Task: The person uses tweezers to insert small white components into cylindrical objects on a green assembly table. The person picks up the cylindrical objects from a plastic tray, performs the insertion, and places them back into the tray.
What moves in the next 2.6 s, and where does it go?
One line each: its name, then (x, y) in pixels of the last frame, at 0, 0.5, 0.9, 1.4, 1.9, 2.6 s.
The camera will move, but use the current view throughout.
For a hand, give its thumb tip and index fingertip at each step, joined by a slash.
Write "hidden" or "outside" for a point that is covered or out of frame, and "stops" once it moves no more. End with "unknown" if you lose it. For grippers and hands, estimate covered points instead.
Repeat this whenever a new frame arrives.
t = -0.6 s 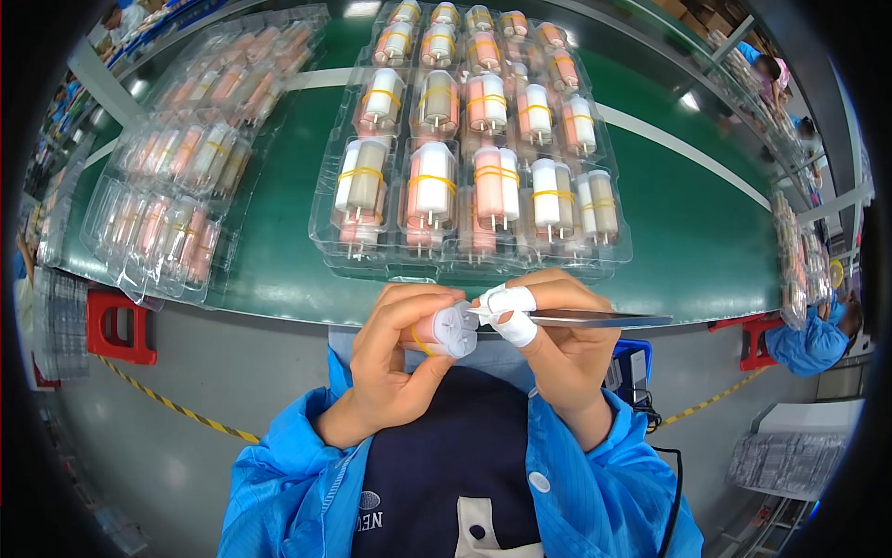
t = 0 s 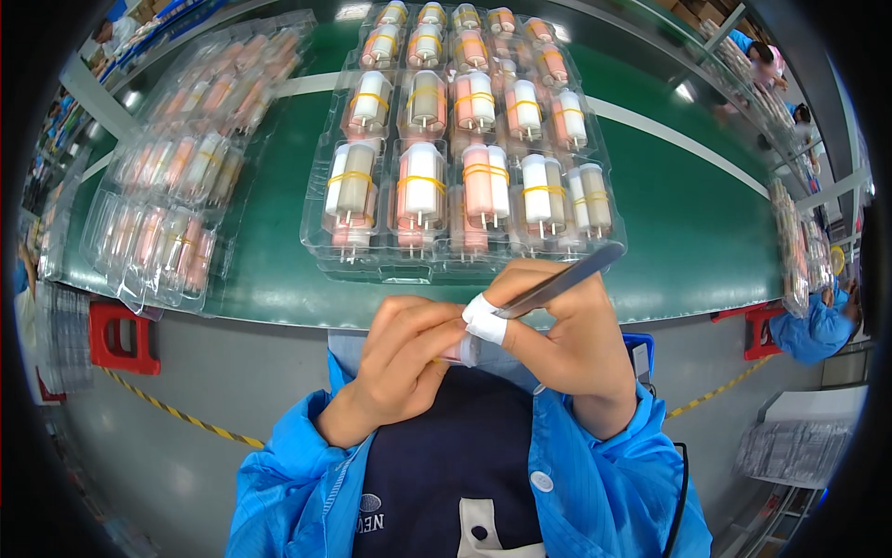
rubber-banded bundle of cylinders: (454, 349) (441, 336) (448, 334) (453, 339) (453, 333) (453, 330)
metal tweezers: (546, 290) (567, 305) (569, 304) (573, 330) (567, 328) (562, 323)
left hand: (447, 348)/(459, 317) (462, 361)/(441, 303) (456, 362)/(449, 301) (469, 359)/(438, 315) (462, 356)/(446, 311) (461, 354)/(445, 310)
right hand: (490, 321)/(481, 303) (511, 332)/(512, 299) (514, 327)/(514, 297) (509, 338)/(515, 310) (493, 338)/(493, 316) (495, 332)/(494, 312)

